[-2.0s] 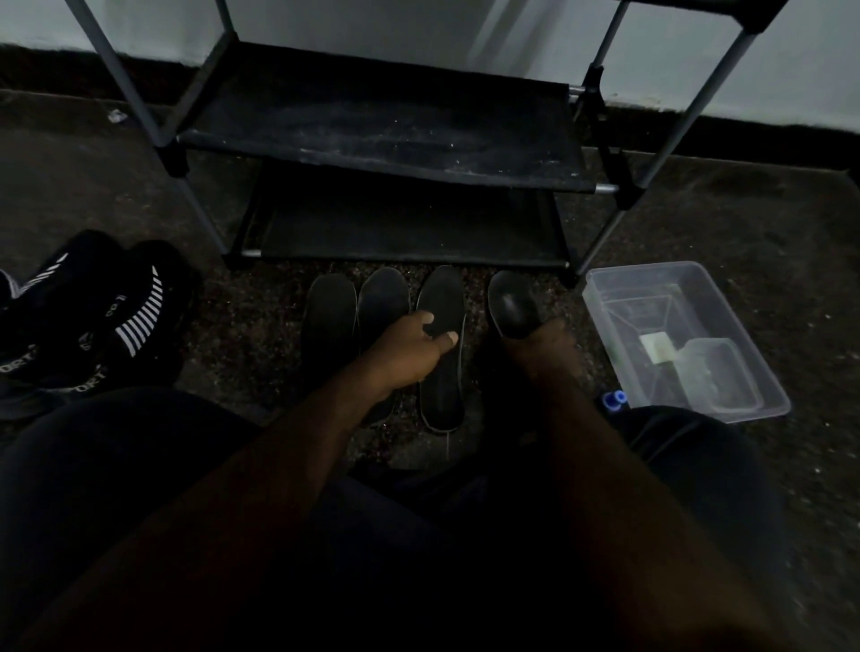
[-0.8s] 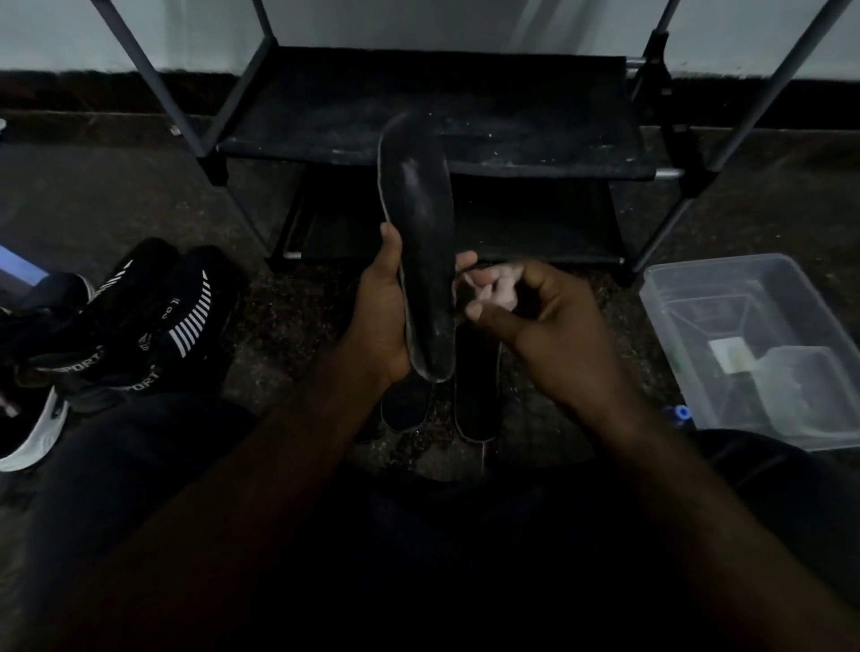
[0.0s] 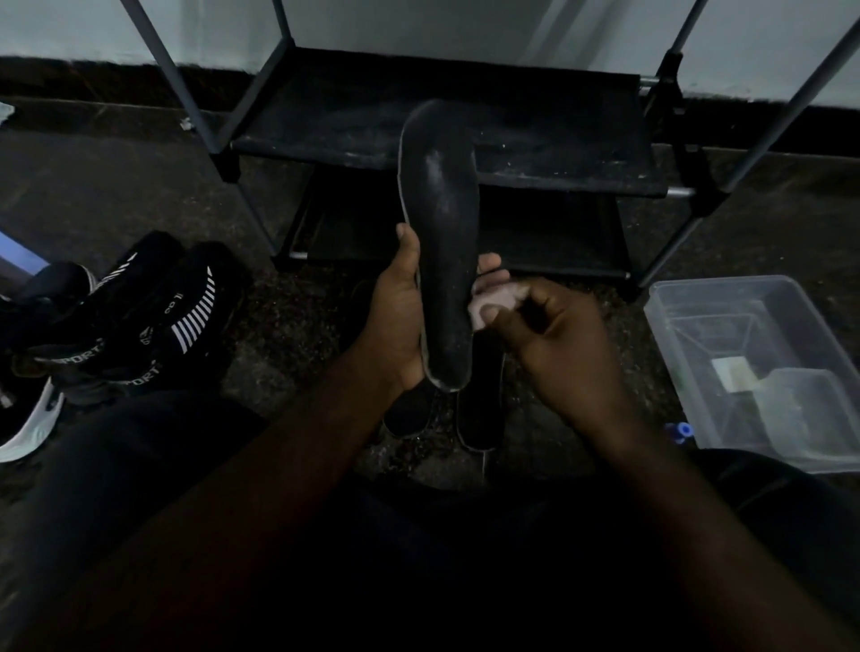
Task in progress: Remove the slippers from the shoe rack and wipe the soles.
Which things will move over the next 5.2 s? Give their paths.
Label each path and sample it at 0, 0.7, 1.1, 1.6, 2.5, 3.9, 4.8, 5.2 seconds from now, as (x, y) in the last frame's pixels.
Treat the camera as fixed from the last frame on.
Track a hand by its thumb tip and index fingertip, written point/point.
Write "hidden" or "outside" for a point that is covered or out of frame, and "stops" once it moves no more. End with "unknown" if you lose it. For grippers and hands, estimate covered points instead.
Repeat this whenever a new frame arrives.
black insole with pale edge: (443, 246) (427, 241) (432, 239) (433, 232) (431, 246) (469, 267) (428, 240) (419, 228)
small crumpled whitish wipe: (492, 302) (442, 348) (442, 348) (479, 307) (442, 350) (478, 307) (457, 333) (465, 330)
left hand: (409, 226)/(497, 259) (388, 225)/(474, 246) (395, 225)/(482, 250) (397, 219)/(502, 248) (397, 230)/(495, 260) (432, 249)/(522, 287) (391, 233)/(481, 261) (381, 222)/(470, 239)
right hand: (489, 310)/(479, 303) (430, 361)/(420, 358) (431, 357)/(424, 360) (476, 315)/(471, 284) (440, 358)/(425, 345) (471, 313)/(463, 304) (447, 337)/(446, 333) (459, 331)/(455, 327)

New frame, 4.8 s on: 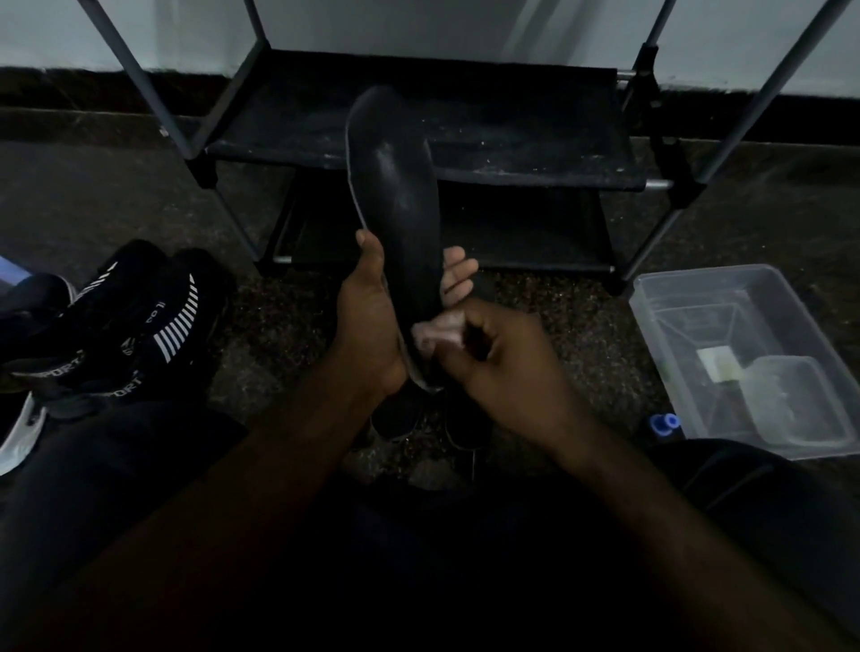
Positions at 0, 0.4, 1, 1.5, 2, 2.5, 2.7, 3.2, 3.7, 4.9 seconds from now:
black insole with pale edge: (406, 241) (397, 229) (408, 230) (421, 265) (423, 286) (422, 288) (401, 284) (425, 290) (439, 301) (449, 304)
small crumpled whitish wipe: (438, 333) (444, 329) (456, 320) (464, 298) (445, 319) (457, 313) (422, 349) (444, 317) (469, 304) (474, 303)
left hand: (368, 234)/(460, 259) (358, 224)/(448, 238) (377, 218)/(471, 248) (398, 219)/(471, 242) (393, 225)/(474, 259) (395, 232)/(470, 258) (371, 225)/(449, 246) (407, 249)/(468, 267) (417, 267)/(477, 277) (435, 281)/(486, 287)
right hand: (427, 337)/(426, 333) (439, 331)/(435, 327) (461, 306)/(450, 276) (453, 315)/(458, 269) (441, 323)/(436, 304) (456, 315)/(448, 307) (418, 352)/(404, 338) (446, 319)/(435, 307) (464, 304)/(463, 303) (467, 304)/(467, 307)

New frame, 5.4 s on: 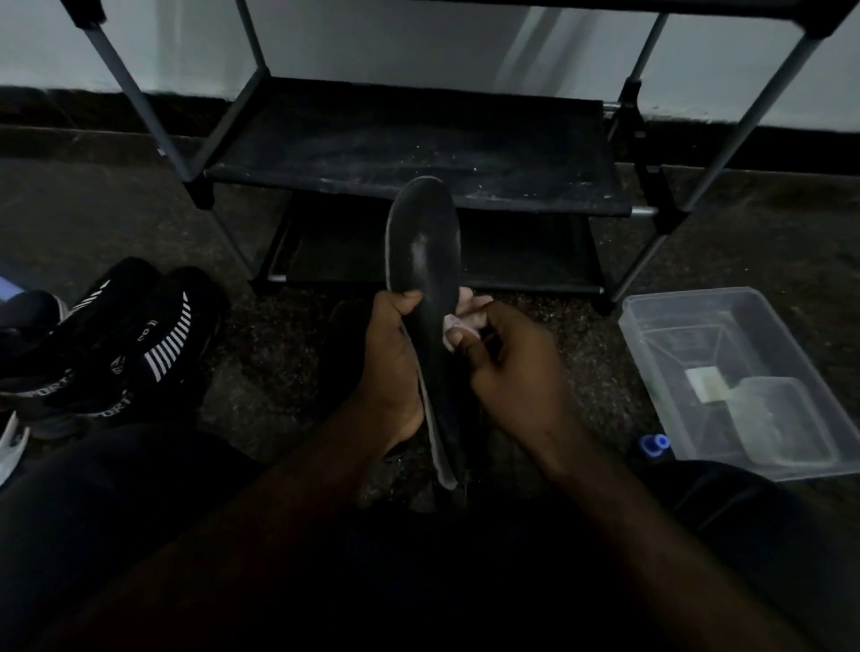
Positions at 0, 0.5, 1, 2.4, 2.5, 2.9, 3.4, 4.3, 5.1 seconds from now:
black insole with pale edge: (433, 324) (422, 319) (426, 321) (408, 315) (418, 319) (412, 317) (430, 323) (435, 331) (423, 330)
small crumpled whitish wipe: (460, 328) (440, 338) (433, 344) (421, 360) (435, 344) (427, 352) (449, 335) (461, 328) (435, 346)
left hand: (413, 299)/(471, 306) (406, 292)/(461, 299) (413, 295)/(462, 296) (394, 270)/(447, 288) (415, 271)/(460, 292) (404, 277)/(453, 295) (425, 293)/(468, 305) (394, 269)/(474, 310) (383, 268)/(471, 307)
right hand: (453, 330)/(452, 335) (434, 340)/(433, 345) (427, 350)/(424, 353) (412, 365)/(413, 369) (429, 347)/(430, 350) (424, 355)/(419, 357) (445, 337)/(442, 341) (454, 325)/(453, 332) (428, 347)/(428, 355)

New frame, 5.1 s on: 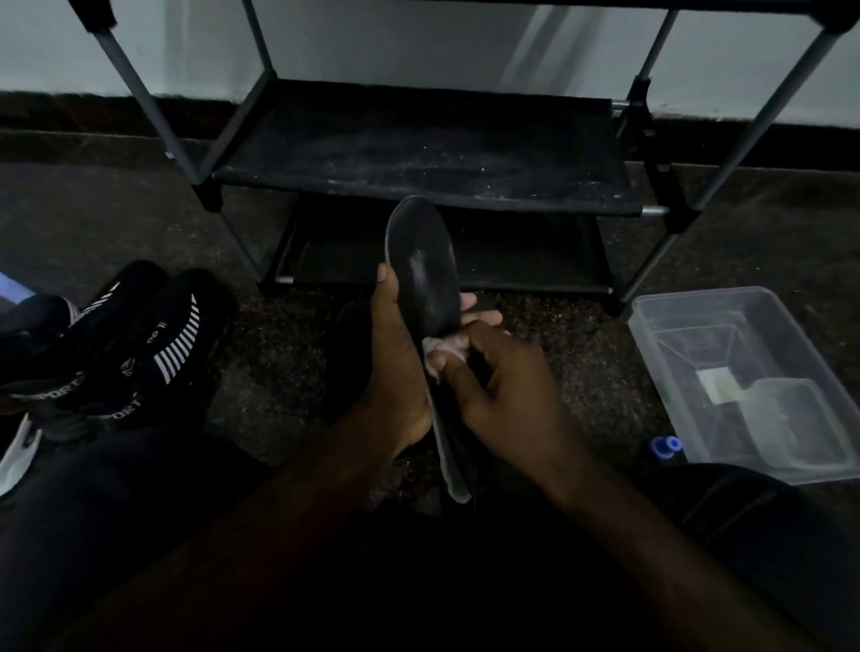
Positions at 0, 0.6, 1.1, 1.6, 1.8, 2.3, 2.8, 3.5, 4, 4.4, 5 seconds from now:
black insole with pale edge: (433, 332) (449, 334) (449, 334) (441, 323) (448, 337) (451, 335) (448, 335) (452, 338) (455, 340) (454, 340) (437, 335)
small crumpled whitish wipe: (445, 348) (475, 319) (474, 324) (453, 335) (468, 325) (480, 308) (475, 311) (474, 317) (481, 307) (482, 307) (448, 335)
left hand: (393, 271)/(481, 308) (417, 279)/(493, 309) (416, 277)/(489, 308) (412, 278)/(488, 306) (416, 279)/(490, 308) (418, 279)/(492, 299) (420, 277)/(493, 298) (419, 279)/(492, 298) (425, 281)/(499, 307) (428, 281)/(499, 304) (420, 283)/(477, 298)
right hand: (438, 350)/(438, 357) (471, 314)/(476, 325) (468, 324)/(467, 332) (444, 341)/(445, 353) (461, 324)/(462, 335) (473, 307)/(475, 321) (467, 309)/(472, 322) (462, 317)/(467, 330) (477, 305)/(485, 319) (476, 304)/(484, 321) (436, 340)/(440, 351)

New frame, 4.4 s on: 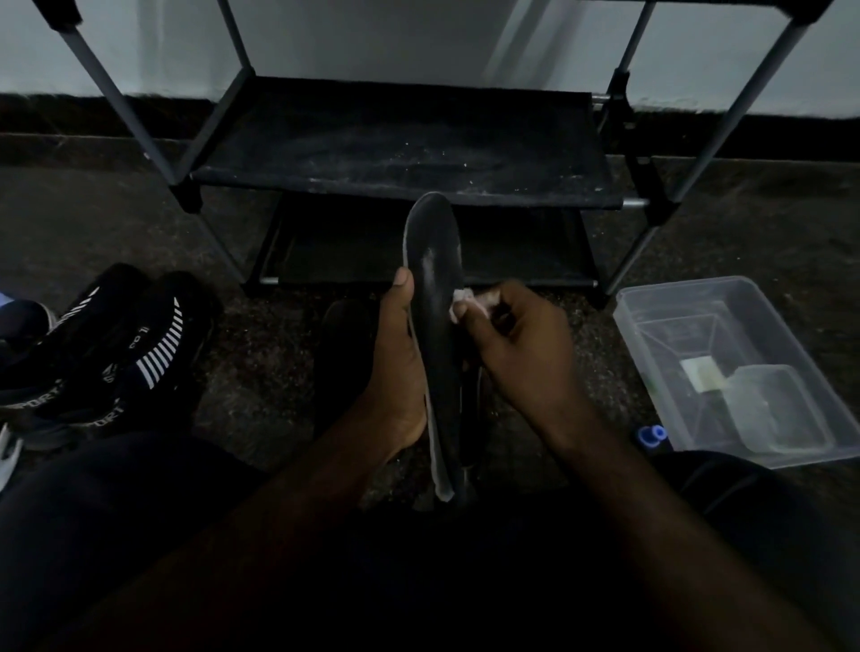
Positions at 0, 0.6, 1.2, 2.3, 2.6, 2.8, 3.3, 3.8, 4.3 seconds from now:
black insole with pale edge: (438, 336) (422, 332) (427, 324) (434, 347) (430, 348) (422, 353) (417, 360) (418, 374) (422, 371)
small crumpled whitish wipe: (466, 302) (432, 331) (426, 338) (460, 312) (451, 317) (435, 325) (423, 329) (417, 334) (424, 327)
left hand: (410, 278)/(483, 299) (402, 280)/(461, 294) (382, 263)/(468, 288) (401, 264)/(466, 301) (406, 264)/(467, 294) (397, 266)/(459, 283) (390, 272)/(460, 284) (380, 265)/(462, 294) (386, 265)/(464, 297)
right hand: (459, 300)/(468, 317) (420, 337)/(424, 348) (416, 340)/(422, 346) (448, 311)/(456, 324) (438, 320)/(440, 327) (422, 327)/(427, 337) (413, 333)/(417, 339) (408, 342)/(406, 347) (416, 330)/(418, 335)

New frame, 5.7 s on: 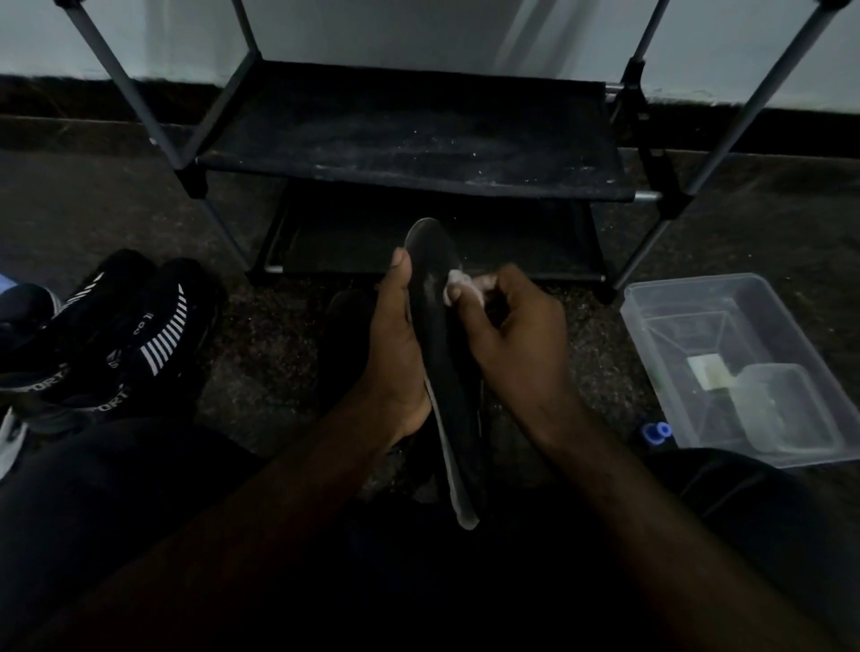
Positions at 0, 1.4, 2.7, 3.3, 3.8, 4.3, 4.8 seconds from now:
black insole with pale edge: (447, 360) (450, 378) (436, 357) (423, 372) (432, 372) (428, 341) (443, 364)
small crumpled whitish wipe: (462, 286) (463, 284) (513, 266) (421, 327) (431, 313) (456, 303) (451, 292)
left hand: (405, 260)/(485, 293) (422, 274)/(487, 291) (372, 245)/(453, 261) (384, 249)/(471, 278) (397, 261)/(471, 286) (357, 236)/(436, 255) (400, 256)/(466, 280)
right hand: (458, 279)/(464, 293) (454, 278)/(456, 297) (512, 261)/(511, 276) (417, 331)/(408, 310) (432, 317)/(423, 314) (452, 307)/(449, 309) (451, 294)/(442, 289)

